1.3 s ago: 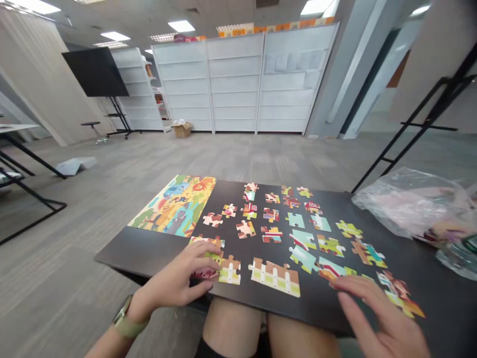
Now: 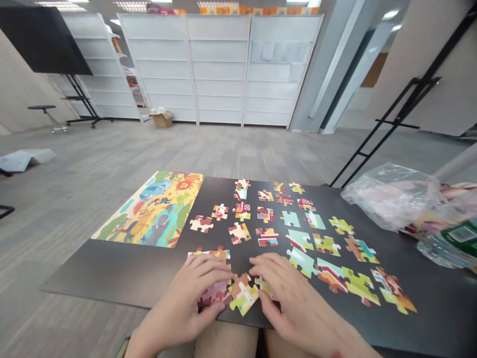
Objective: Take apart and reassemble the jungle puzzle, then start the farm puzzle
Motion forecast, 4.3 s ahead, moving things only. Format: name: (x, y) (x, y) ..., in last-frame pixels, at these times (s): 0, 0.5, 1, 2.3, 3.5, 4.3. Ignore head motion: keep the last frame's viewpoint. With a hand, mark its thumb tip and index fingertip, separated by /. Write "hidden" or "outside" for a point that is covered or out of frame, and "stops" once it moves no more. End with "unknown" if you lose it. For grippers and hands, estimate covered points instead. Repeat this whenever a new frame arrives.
single fence puzzle piece: (244, 294) (245, 296) (241, 296) (242, 291) (248, 286) (239, 288)
joined white fence puzzle section: (266, 286) (290, 287) (290, 287) (277, 288) (276, 291) (263, 288)
left hand: (222, 297)/(236, 279) (217, 301)/(232, 274) (215, 299)/(231, 298) (216, 297)/(231, 301) (237, 296)/(250, 290) (227, 305)/(251, 270)
right hand: (264, 295)/(248, 282) (259, 308)/(240, 292) (251, 306)/(232, 293) (275, 272)/(262, 269) (282, 301)/(267, 295) (258, 297)/(245, 299)

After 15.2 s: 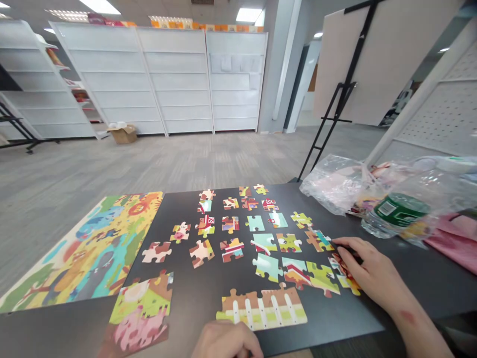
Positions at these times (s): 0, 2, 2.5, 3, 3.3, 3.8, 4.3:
pink pig puzzle section: (140, 313) (140, 313) (140, 313) (140, 313) (140, 313) (149, 310) (153, 310)
brown puzzle piece with green stripe: (244, 191) (244, 191) (244, 191) (244, 191) (239, 185) (188, 302) (184, 313)
right hand: (339, 249)/(333, 244) (340, 247)/(332, 245) (341, 247)/(333, 245) (257, 195)/(253, 191) (229, 184)/(233, 184) (188, 296)/(183, 285) (183, 317)/(178, 315)

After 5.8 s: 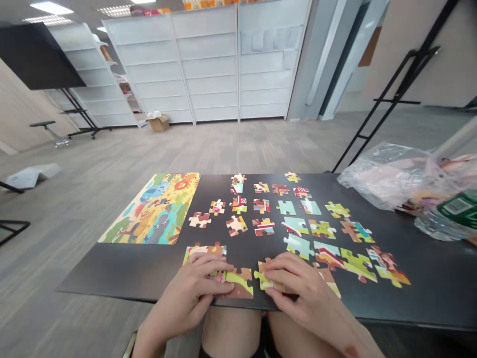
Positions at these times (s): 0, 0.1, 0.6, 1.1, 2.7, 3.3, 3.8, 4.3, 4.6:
single fence puzzle piece: (265, 275) (263, 278) (260, 281) (261, 280) (297, 282) stops
joined white fence puzzle section: (317, 279) (316, 280) (314, 279) (314, 280) (333, 286) stops
pink pig puzzle section: (205, 270) (205, 269) (205, 269) (205, 269) (225, 269) stops
brown puzzle piece with green stripe: (239, 283) (240, 283) (263, 287) stops
green and orange animal puzzle section: (388, 266) (388, 266) (388, 266) (388, 266) (386, 270) (359, 265) (364, 264) stops
left hand: (214, 282)/(240, 291) (213, 284)/(241, 292) (212, 282)/(225, 290) (211, 284)/(223, 294) unknown
right hand: (270, 284)/(259, 279) (269, 286)/(260, 285) (264, 291)/(257, 297) (265, 291)/(259, 294) (388, 278)/(377, 273) (338, 258)/(331, 243) (348, 258)/(345, 245) stops

